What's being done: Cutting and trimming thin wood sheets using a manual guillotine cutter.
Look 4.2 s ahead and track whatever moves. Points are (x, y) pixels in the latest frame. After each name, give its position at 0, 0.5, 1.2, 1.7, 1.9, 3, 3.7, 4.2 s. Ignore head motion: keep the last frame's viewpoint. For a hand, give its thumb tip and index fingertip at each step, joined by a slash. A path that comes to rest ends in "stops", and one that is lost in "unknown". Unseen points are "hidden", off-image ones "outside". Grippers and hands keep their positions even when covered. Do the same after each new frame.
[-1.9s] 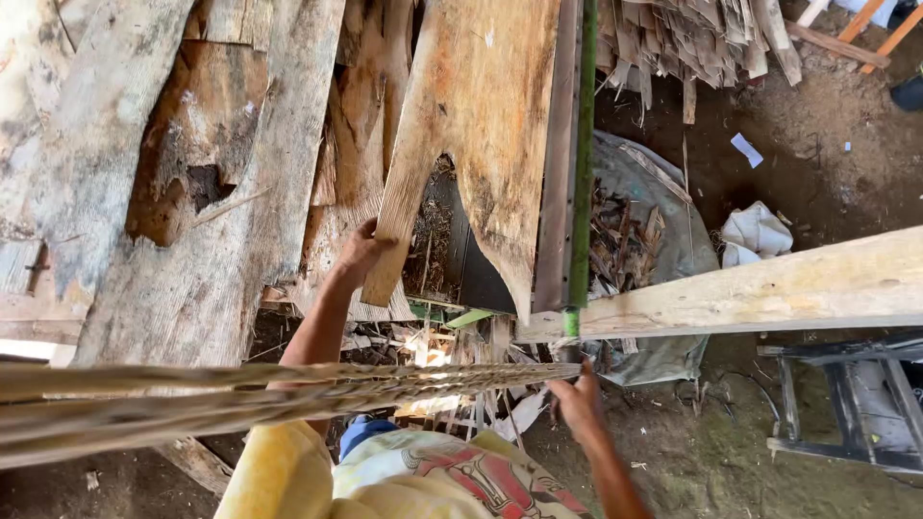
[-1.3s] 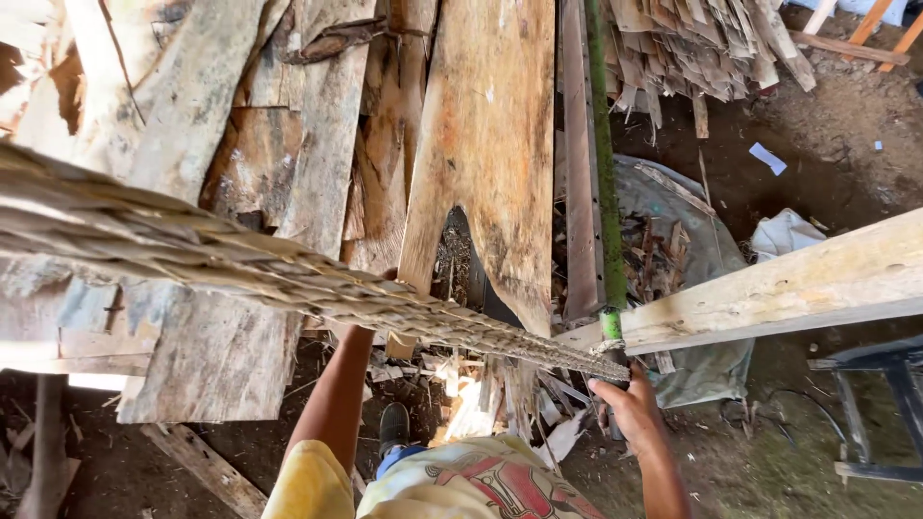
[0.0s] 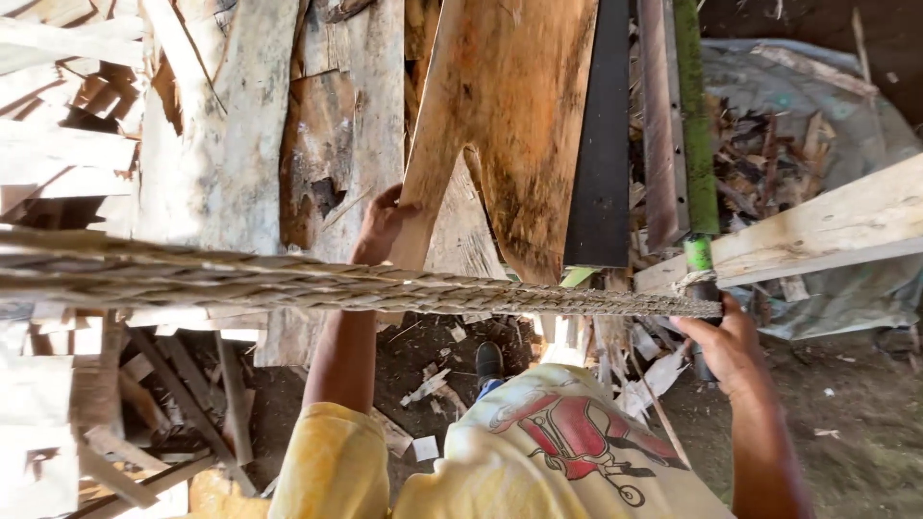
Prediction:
wide forked wood sheet: (512, 87) (497, 131) (509, 104) (397, 62) (322, 93) (300, 115) (330, 137) (345, 159)
green guillotine blade lever: (681, 108) (687, 142) (697, 130) (710, 128) (710, 117) (727, 64) (661, 82) (658, 106)
left hand: (418, 207)/(418, 187) (418, 217)/(414, 219) (448, 172)/(445, 173) (421, 169)/(420, 170) (383, 187)/(404, 200) (406, 213)/(406, 223) (427, 197)/(417, 197) (442, 214)/(425, 216)
right hand: (673, 321)/(687, 303) (681, 301)/(686, 282) (683, 318)/(689, 293) (683, 322)/(686, 295) (686, 319)/(689, 294) (700, 318)/(701, 289) (669, 327)/(690, 303) (673, 327)/(689, 307)

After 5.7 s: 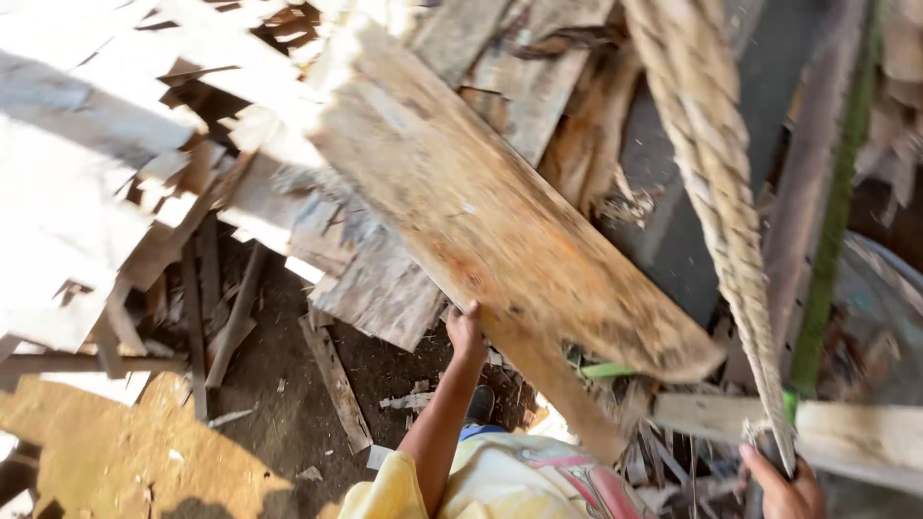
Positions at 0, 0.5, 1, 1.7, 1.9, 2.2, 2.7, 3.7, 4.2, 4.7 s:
wide forked wood sheet: (483, 223) (480, 221) (450, 170) hidden hidden hidden hidden hidden hidden hidden
green guillotine blade lever: (829, 216) (849, 205) stops
grey wood sheet with large hole: (382, 274) (382, 274) (382, 274) (382, 274) (402, 117) (410, 113) (420, 99) (495, 91) (510, 118) (521, 128)
left hand: (474, 301)/(469, 298) (482, 306)/(470, 298) (467, 238)/(457, 227) (214, 275)/(181, 284) (367, 300)/(339, 307) (360, 294)/(349, 292) (353, 282)/(353, 278) (496, 277)/(497, 280) (453, 295)/(459, 295) (456, 175)/(429, 154)

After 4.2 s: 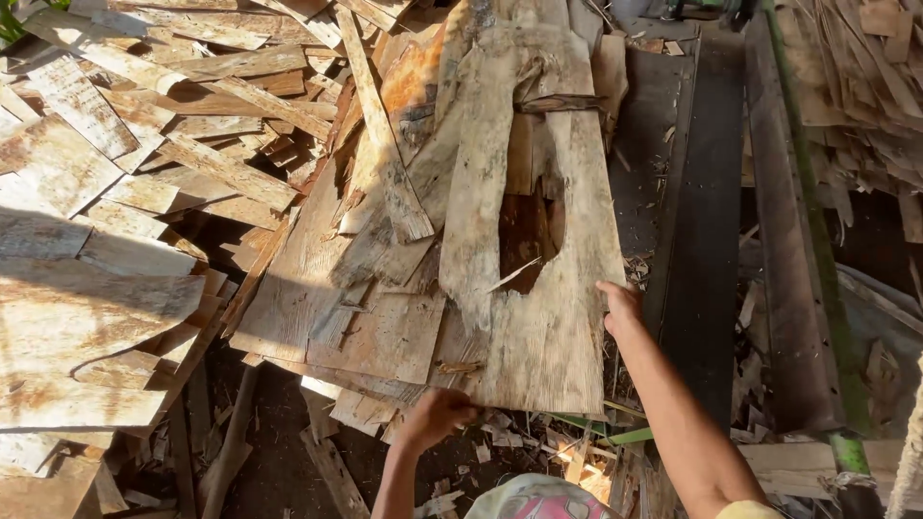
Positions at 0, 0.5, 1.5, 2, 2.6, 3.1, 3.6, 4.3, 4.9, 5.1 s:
grey wood sheet with large hole: (483, 216) (492, 218) (600, 219) (572, 246) (523, 282) (515, 320) (505, 317) (667, 282) stops
narrow pale wood strip: hidden hidden hidden hidden hidden hidden (660, 269) (670, 290) (774, 300) (788, 311)
left hand: (473, 411)/(478, 408) (440, 278)/(409, 262) (541, 286)/(527, 263) (548, 270)/(544, 248) (476, 383)/(462, 374) (472, 384)/(463, 387) (426, 385)/(405, 393) (608, 389)/(592, 369) (723, 417)/(696, 374) (729, 424)/(702, 378)
right hand: (597, 281)/(606, 281) (584, 343)/(584, 341) (660, 313)/(667, 313) (611, 356)/(611, 319) (624, 405)/(615, 397) (625, 373)/(621, 371) (695, 371)/(691, 364) (711, 502)/(703, 490) outside outside

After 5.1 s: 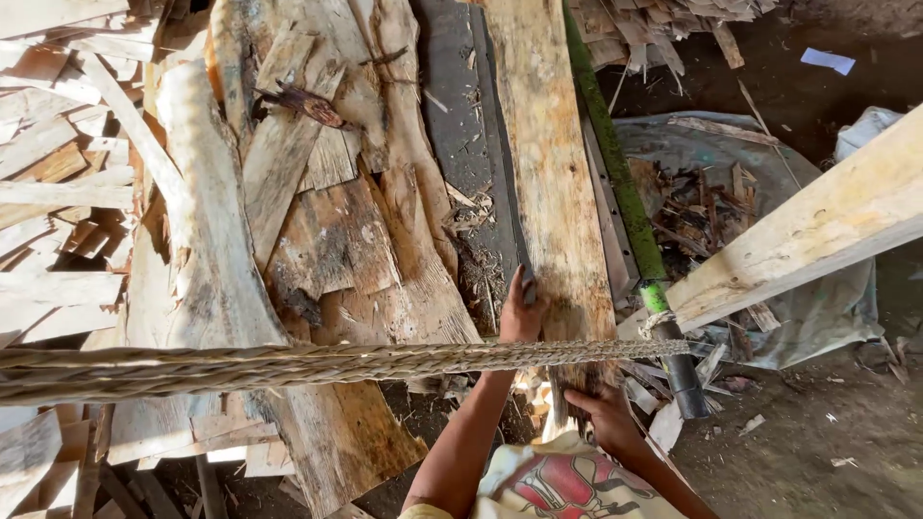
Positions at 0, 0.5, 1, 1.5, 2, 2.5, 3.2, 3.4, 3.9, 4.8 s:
green guillotine blade lever: (613, 151) (613, 151) (613, 151) (600, 154) (600, 157) (597, 167) (580, 193) (586, 201) (582, 190) (591, 196)
narrow pale wood strip: (555, 180) (525, 183) (521, 185) (517, 201) (529, 205) (526, 201) (528, 207) (530, 202) (501, 212) (493, 227)
left hand: (548, 296)/(525, 265) (584, 314)/(530, 287) (520, 307)/(538, 301) (539, 349)/(529, 327) (551, 329)/(543, 308) (535, 282)/(525, 273) (537, 286)/(527, 281) (539, 288)/(529, 282) (500, 310)/(494, 296) (483, 319)/(478, 306)
right hand: (571, 393)/(563, 393) (556, 387)/(563, 388) (546, 398)/(558, 363) (687, 331)/(657, 321) (640, 372)/(644, 324) (642, 367)/(657, 316) (622, 377)/(634, 350) (626, 394)/(643, 360) (623, 377)/(633, 355) (657, 365)/(639, 354)

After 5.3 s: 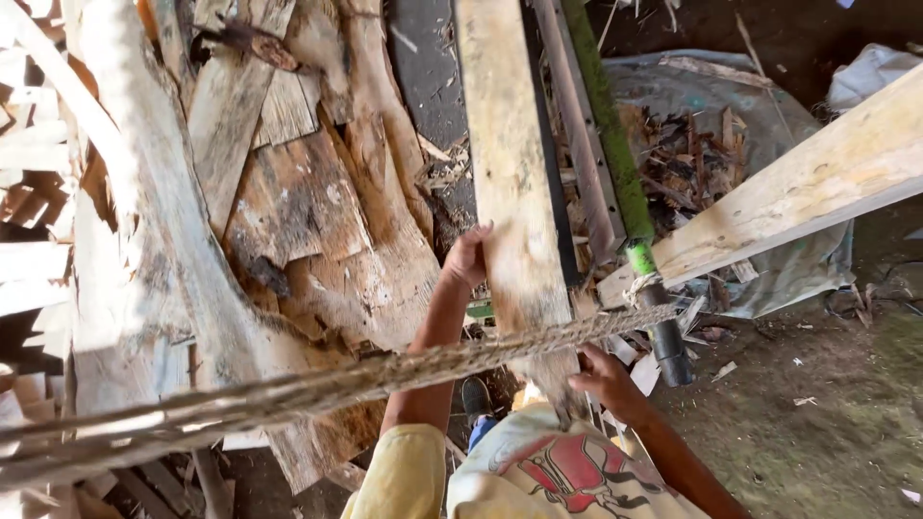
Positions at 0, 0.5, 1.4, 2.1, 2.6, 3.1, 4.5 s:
green guillotine blade lever: (596, 123) (602, 139) (599, 150) (598, 109) (592, 100) (586, 114) (584, 117)
narrow pale wood strip: (512, 180) (303, 169) (320, 228) (270, 121) (414, 126) (439, 202) (527, 127)
left hand: (494, 221)/(514, 224) (367, 203)/(353, 198) (396, 223)/(398, 232) (366, 213)/(370, 215) (449, 199)/(423, 175) (428, 359)/(409, 356) (534, 239)/(507, 204)
right hand: (572, 378)/(570, 344) (658, 293)/(654, 278) (621, 338)/(642, 307) (626, 335)/(640, 314) (628, 341)/(641, 321) (626, 335)/(643, 313) (633, 336)/(660, 284)

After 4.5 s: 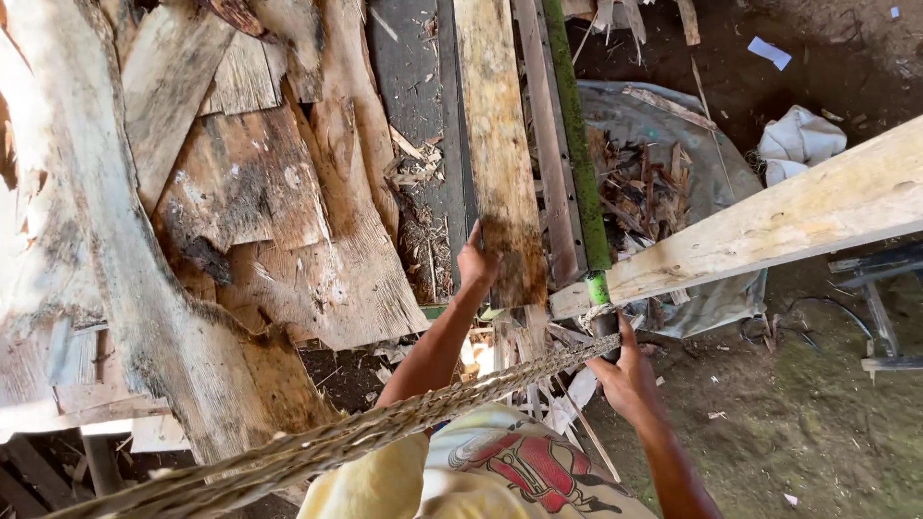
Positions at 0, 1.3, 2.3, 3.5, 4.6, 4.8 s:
green guillotine blade lever: (565, 144) (564, 150) (557, 164) (569, 152) (616, 162) (584, 181)
narrow pale wood strip: (500, 144) (500, 146) (434, 198) (298, 265) (262, 184) (275, 189)
left hand: (498, 255)/(475, 218) (498, 238)/(472, 205) (380, 336)/(373, 297) (272, 316)/(244, 321) (198, 208)/(179, 191) (211, 212)/(178, 199)
right hand: (591, 359)/(618, 310) (597, 362)/(617, 308) (577, 364)/(596, 340) (600, 361)/(620, 323) (653, 358)/(665, 308) (603, 363)/(620, 334)

